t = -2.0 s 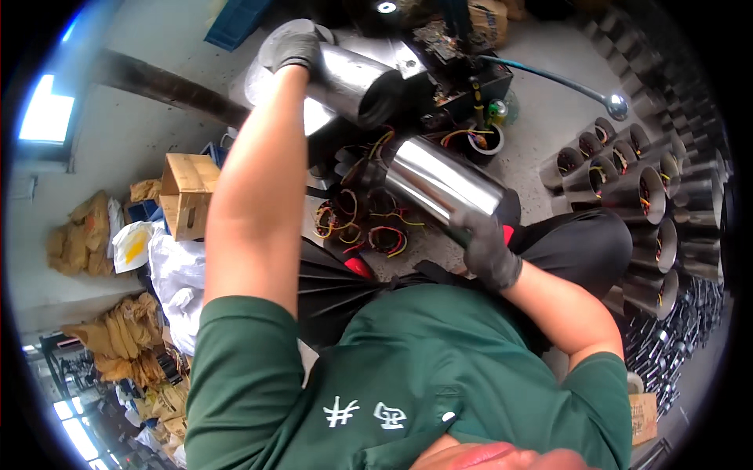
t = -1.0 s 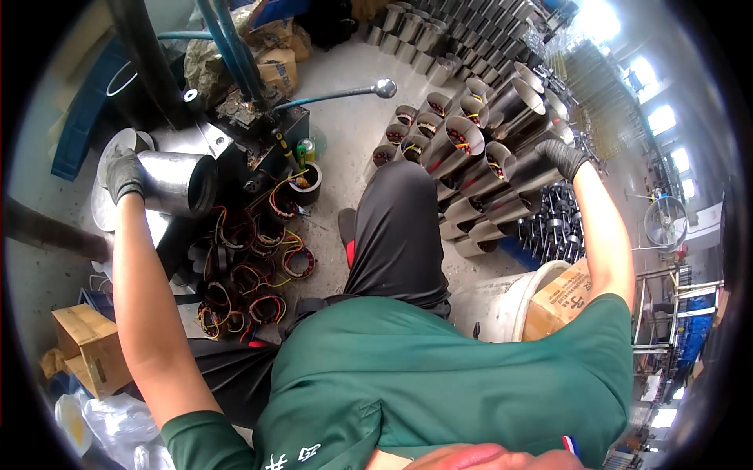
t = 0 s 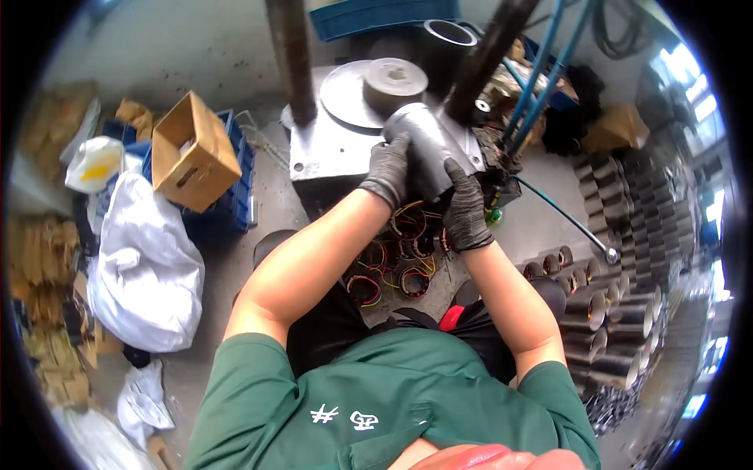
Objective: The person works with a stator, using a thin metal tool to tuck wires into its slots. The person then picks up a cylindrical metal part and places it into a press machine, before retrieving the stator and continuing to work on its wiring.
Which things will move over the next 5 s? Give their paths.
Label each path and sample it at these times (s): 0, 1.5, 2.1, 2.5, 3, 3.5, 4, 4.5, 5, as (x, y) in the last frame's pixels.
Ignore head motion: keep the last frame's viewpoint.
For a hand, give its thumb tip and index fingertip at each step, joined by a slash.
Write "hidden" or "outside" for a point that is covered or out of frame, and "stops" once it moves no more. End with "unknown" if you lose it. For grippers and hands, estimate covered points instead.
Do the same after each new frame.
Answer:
dull gray metal press cylinder: (425, 148) (404, 59) (384, 54) (396, 57) (398, 69) stops
copper-wound stator with colored wires: hidden hidden hidden (380, 283) (443, 154) (466, 141) (466, 140) (451, 148) (440, 150)
left hand: (407, 130)/(406, 138) (330, 77)/(338, 88) (357, 107)/(358, 111) (382, 114)/(373, 115) (383, 129)/(380, 116) (448, 164)/(437, 132) (432, 162)/(429, 126) (431, 154)/(452, 134) (427, 161)/(433, 146)
right hand: (452, 163)/(443, 155) (424, 22)/(412, 3) (359, 285)/(349, 273) (378, 280)/(377, 263) (453, 172)/(454, 146) (466, 164)/(481, 138) (485, 163)/(472, 137) (470, 169)/(455, 149) (465, 162)/(444, 155)

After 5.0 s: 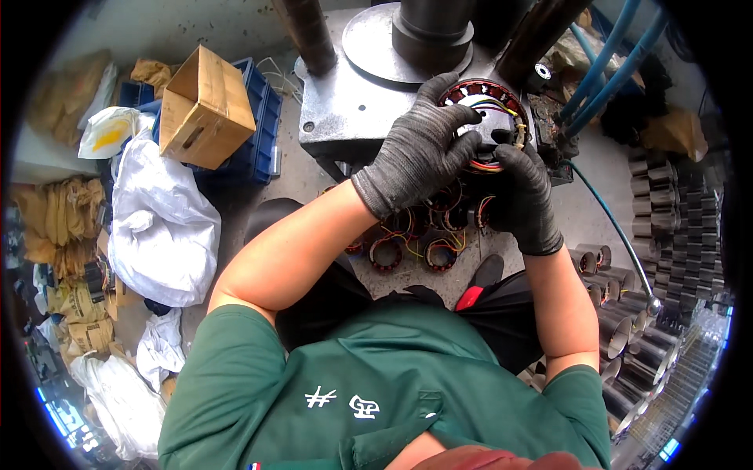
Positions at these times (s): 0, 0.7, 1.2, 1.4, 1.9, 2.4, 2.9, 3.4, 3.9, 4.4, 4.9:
copper-wound stator with colored wires: (480, 123) (454, 123) (426, 88) (423, 85) (425, 85) (430, 92) (429, 92) (454, 101) (420, 84) (429, 89) (418, 88)
thin metal rod tool: hidden hidden (535, 113) (536, 98) (537, 132) (506, 166) (502, 159) (499, 185) (490, 165) (476, 162) (467, 159)
left hand: (463, 135)/(471, 117) (448, 117)/(443, 97) (418, 93)/(411, 73) (409, 97)/(410, 71) (415, 100)/(419, 74) (422, 126)/(430, 108) (416, 106)/(422, 96) (435, 113)/(424, 81) (411, 101)/(409, 78) (423, 101)/(416, 75) (412, 101)/(410, 86)
right hand: (511, 146)/(486, 129) (508, 116)/(522, 96) (535, 117)/(536, 105) (542, 119)/(530, 106) (564, 164)/(547, 136) (510, 184)/(499, 165) (513, 181)/(498, 168) (483, 171)/(473, 152) (498, 189)/(488, 169) (481, 185)/(472, 169) (471, 177)/(461, 163)

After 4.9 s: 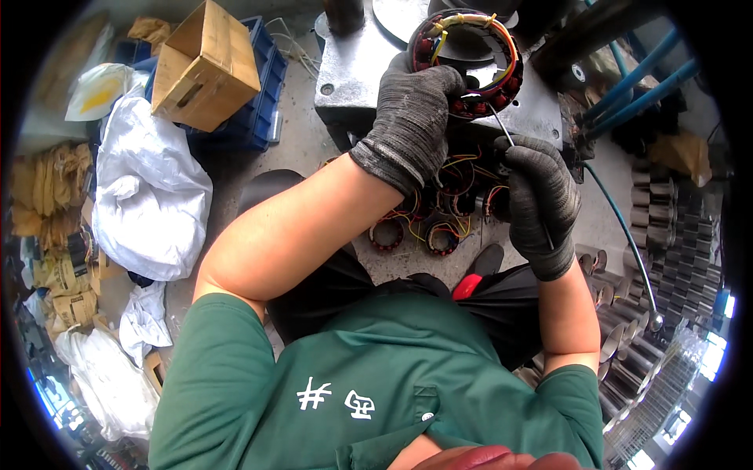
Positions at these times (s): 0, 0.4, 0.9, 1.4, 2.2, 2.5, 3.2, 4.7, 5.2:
copper-wound stator with colored wires: (465, 63) (512, 91) (476, 65) (469, 72) (485, 72) (509, 83) (526, 116) (518, 118) (507, 115)
thin metal rod tool: (515, 149) (516, 180) (524, 163) (525, 160) (596, 159) (576, 153) (592, 144) (578, 117) (586, 148)
left hand: (458, 76)/(454, 60) (489, 100)/(473, 64) (474, 77)/(464, 58) (461, 89)/(467, 85) (481, 89)/(475, 56) (501, 102)/(495, 60) (516, 117)/(512, 95) (503, 128)/(500, 105) (492, 126)/(492, 85)
right hand: (516, 169)/(510, 152) (499, 159)/(495, 141) (518, 184)/(516, 161) (519, 178)/(516, 160) (575, 194)/(578, 153) (562, 136)/(555, 112) (572, 132)/(571, 113) (585, 147)/(569, 116) (564, 155)/(567, 121)

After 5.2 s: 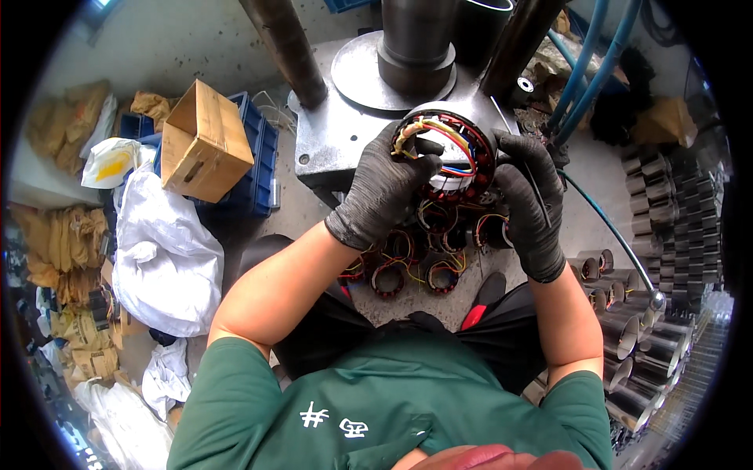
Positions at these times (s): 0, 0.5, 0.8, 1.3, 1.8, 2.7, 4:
copper-wound stator with colored wires: (445, 150) (461, 149) (461, 157) (431, 132) (445, 148) (448, 172) (452, 149)
thin metal rod tool: (521, 156) (533, 168) (533, 174) (540, 144) (540, 162) (541, 163) (538, 182)
left hand: (438, 163)/(433, 127) (464, 192)/(432, 102) (447, 181)/(453, 151) (421, 147)/(433, 137) (430, 144)/(439, 148) (440, 157)/(449, 164) (425, 148)/(450, 151)
right hand: (500, 170)/(498, 138) (504, 155)/(499, 144) (508, 151)/(495, 155) (560, 164)/(542, 135) (551, 173)/(539, 147) (546, 164)/(528, 148) (510, 158)/(503, 140)

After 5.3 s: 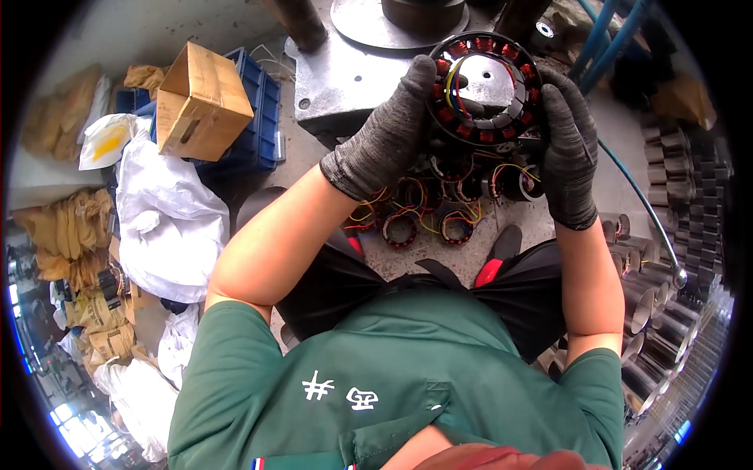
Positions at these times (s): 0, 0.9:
left hand: (420, 52)/(470, 86) (445, 90)/(473, 88)
right hand: (549, 91)/(534, 69) (532, 99)/(517, 79)

